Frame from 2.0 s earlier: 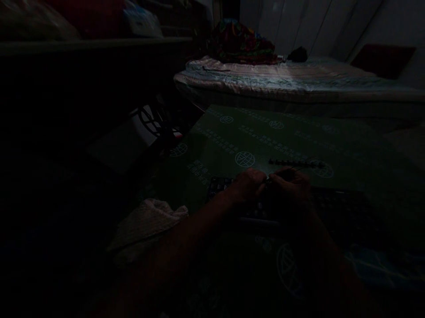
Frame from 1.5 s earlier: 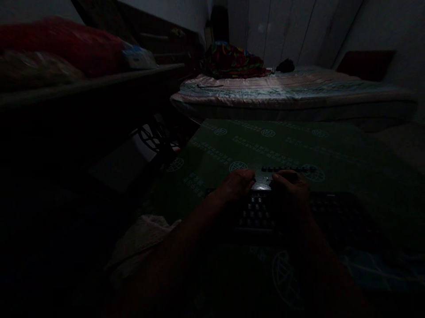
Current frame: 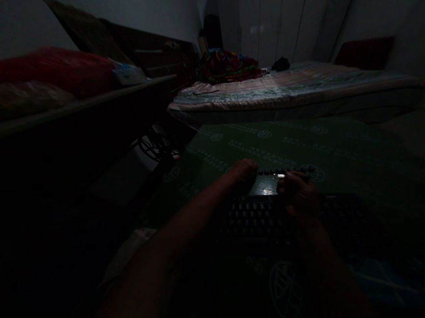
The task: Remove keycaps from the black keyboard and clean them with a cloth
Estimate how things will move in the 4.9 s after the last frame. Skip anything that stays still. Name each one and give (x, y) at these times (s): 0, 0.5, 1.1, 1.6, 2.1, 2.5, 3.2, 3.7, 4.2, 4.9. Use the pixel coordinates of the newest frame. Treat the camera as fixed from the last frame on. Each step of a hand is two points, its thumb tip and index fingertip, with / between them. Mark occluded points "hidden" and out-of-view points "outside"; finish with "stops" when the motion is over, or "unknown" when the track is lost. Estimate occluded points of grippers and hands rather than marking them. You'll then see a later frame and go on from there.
metal keycap puller: (291, 177) (291, 178) (290, 177) (275, 182) (257, 192) (256, 197) (254, 195) (254, 193) stops
left hand: (254, 173)/(254, 174) (254, 173)/(254, 174) (254, 173)/(254, 173) (235, 190)/(238, 189) (241, 202)/(244, 197) (241, 205)/(245, 205) (240, 206)/(245, 205) (242, 206)/(247, 203) (242, 205)/(248, 203) (247, 203)/(251, 203)
right hand: (285, 173)/(292, 175) (284, 174)/(291, 175) (283, 174)/(288, 174) (277, 175)/(275, 181) (250, 194)/(254, 200) (247, 198)/(251, 203) (244, 195)/(250, 201) (247, 190)/(253, 197) stops

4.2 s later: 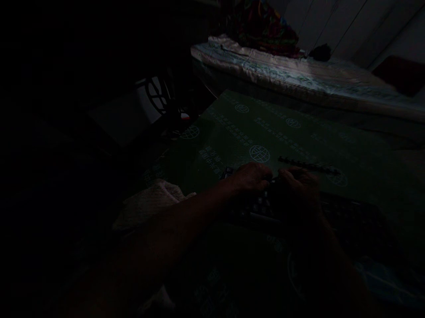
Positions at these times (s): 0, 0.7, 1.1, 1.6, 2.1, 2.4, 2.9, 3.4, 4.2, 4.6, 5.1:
metal keycap puller: (288, 175) (291, 173) (291, 174) (301, 171) (306, 172) (311, 168) (310, 167) (310, 167) (305, 169) (294, 173) (272, 175)
black keycap: hidden hidden (275, 178) (270, 169) (267, 157) (271, 155) (275, 156) stops
left hand: (266, 183)/(270, 183) (271, 183)/(273, 184) (273, 182)/(271, 181) (269, 171)/(269, 172) (264, 158)/(263, 159) (269, 156)/(266, 156) (274, 156)/(270, 158) (273, 157)/(270, 158) (254, 158)/(254, 161) (249, 172)/(253, 169) (252, 179)/(255, 177)
right hand: (279, 170)/(281, 179) (284, 169)/(287, 179) (288, 169)/(290, 177) (302, 164)/(302, 172) (307, 161)/(302, 170) (313, 159)/(307, 169) (310, 159)/(304, 168) (309, 159)/(302, 168) (305, 160)/(300, 169) (287, 168)/(285, 177) (265, 172)/(268, 180)

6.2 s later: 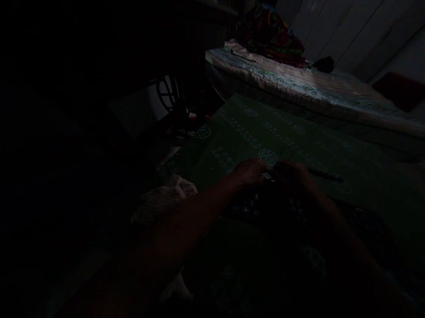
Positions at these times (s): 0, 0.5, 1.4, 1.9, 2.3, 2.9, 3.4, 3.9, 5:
metal keycap puller: (276, 170) (276, 170) (279, 168) (282, 167) (279, 162) (293, 171) (293, 173) (290, 173) (282, 166)
left hand: (261, 179)/(263, 177) (261, 179)/(263, 179) (264, 179)/(264, 179) (262, 178)/(264, 178) (263, 179)/(266, 179) (265, 178)/(268, 179) (265, 180)/(270, 182) (266, 179)/(270, 180) (265, 180)/(273, 180)
right hand: (269, 171)/(275, 180) (270, 173)/(273, 178) (267, 167)/(276, 176) (273, 169)/(280, 179) (267, 168)/(275, 174) (283, 170)/(285, 176) (281, 175)/(281, 177) (279, 176)/(278, 179) (274, 175)/(280, 183)

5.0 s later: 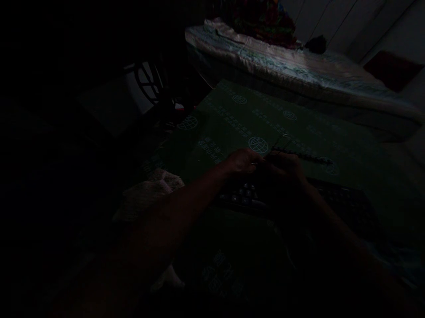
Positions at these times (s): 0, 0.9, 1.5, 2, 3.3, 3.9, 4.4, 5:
metal keycap puller: (269, 154) (280, 153) (279, 154) (321, 149) (320, 149) (321, 149) (319, 149) (311, 148)
black keycap: hidden (267, 161) (267, 155) (263, 145) (266, 144) (269, 145) stops
left hand: (254, 169)/(262, 168) (260, 168)/(262, 168) (257, 166)/(258, 164) (256, 151)/(257, 150) (258, 148)/(262, 147) (262, 148)/(264, 147) (263, 148)/(265, 148) (257, 143)/(256, 143)
right hand: (261, 163)/(268, 171) (268, 157)/(268, 162) (268, 156)/(266, 159) (313, 141)/(305, 145) (315, 141)/(307, 146) (314, 141)/(306, 146) (312, 141)/(305, 146) (300, 142)/(294, 147)

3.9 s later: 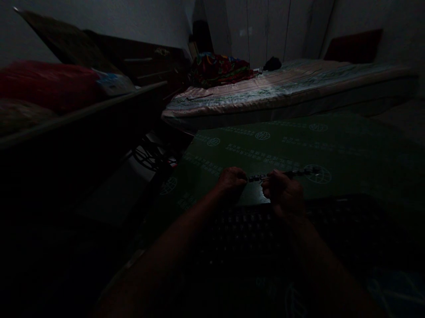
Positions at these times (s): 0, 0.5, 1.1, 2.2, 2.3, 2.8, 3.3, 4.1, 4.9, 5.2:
metal keycap puller: (286, 175) (284, 175) (274, 180) (240, 206) (240, 206) (236, 199) (238, 195) (246, 191) (270, 181) (273, 179)
black keycap: hidden hidden hidden hidden hidden hidden (233, 209) (236, 206) (230, 191) (240, 183)
left hand: (244, 183)/(247, 180) (245, 183)/(248, 181) (235, 182)/(236, 180) (230, 218)/(236, 216) (231, 217)/(236, 216) (231, 214)/(235, 216) (233, 215)/(238, 214) (233, 211)/(236, 209) (229, 198)/(231, 198) (237, 187)/(239, 188)
right hand: (274, 170)/(272, 176) (273, 171)/(271, 176) (258, 179)/(259, 183) (231, 215)/(233, 216) (230, 217)/(232, 217) (231, 213)/(237, 215) (230, 206)/(235, 211) (233, 196)/(239, 200) (261, 173)/(262, 182) (265, 171)/(266, 179)

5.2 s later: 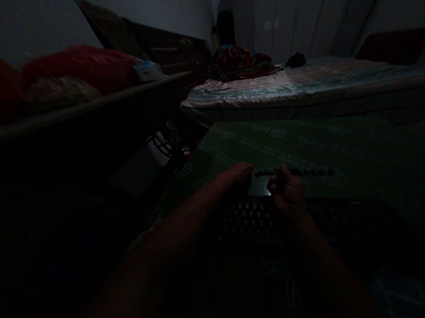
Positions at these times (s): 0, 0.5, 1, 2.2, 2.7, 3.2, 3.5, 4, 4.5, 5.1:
metal keycap puller: (287, 171) (287, 171) (287, 171) (275, 174) (243, 191) (244, 192) (244, 191) (243, 187) (244, 187) (247, 187)
left hand: (247, 178)/(249, 179) (249, 176)/(251, 177) (251, 175)/(252, 176) (224, 195)/(228, 191) (230, 204)/(236, 200) (235, 204)/(240, 202) (234, 204)/(242, 200) (236, 200)/(244, 199) (235, 198)/(241, 196) (236, 196)/(238, 197)
right hand: (280, 163)/(279, 171) (279, 162)/(276, 171) (277, 163)/(274, 171) (262, 172)/(265, 178) (233, 199)/(237, 201) (234, 205)/(237, 205) (235, 200)/(239, 202) (235, 193)/(239, 197) (233, 193)/(238, 194) (237, 191)/(239, 193)

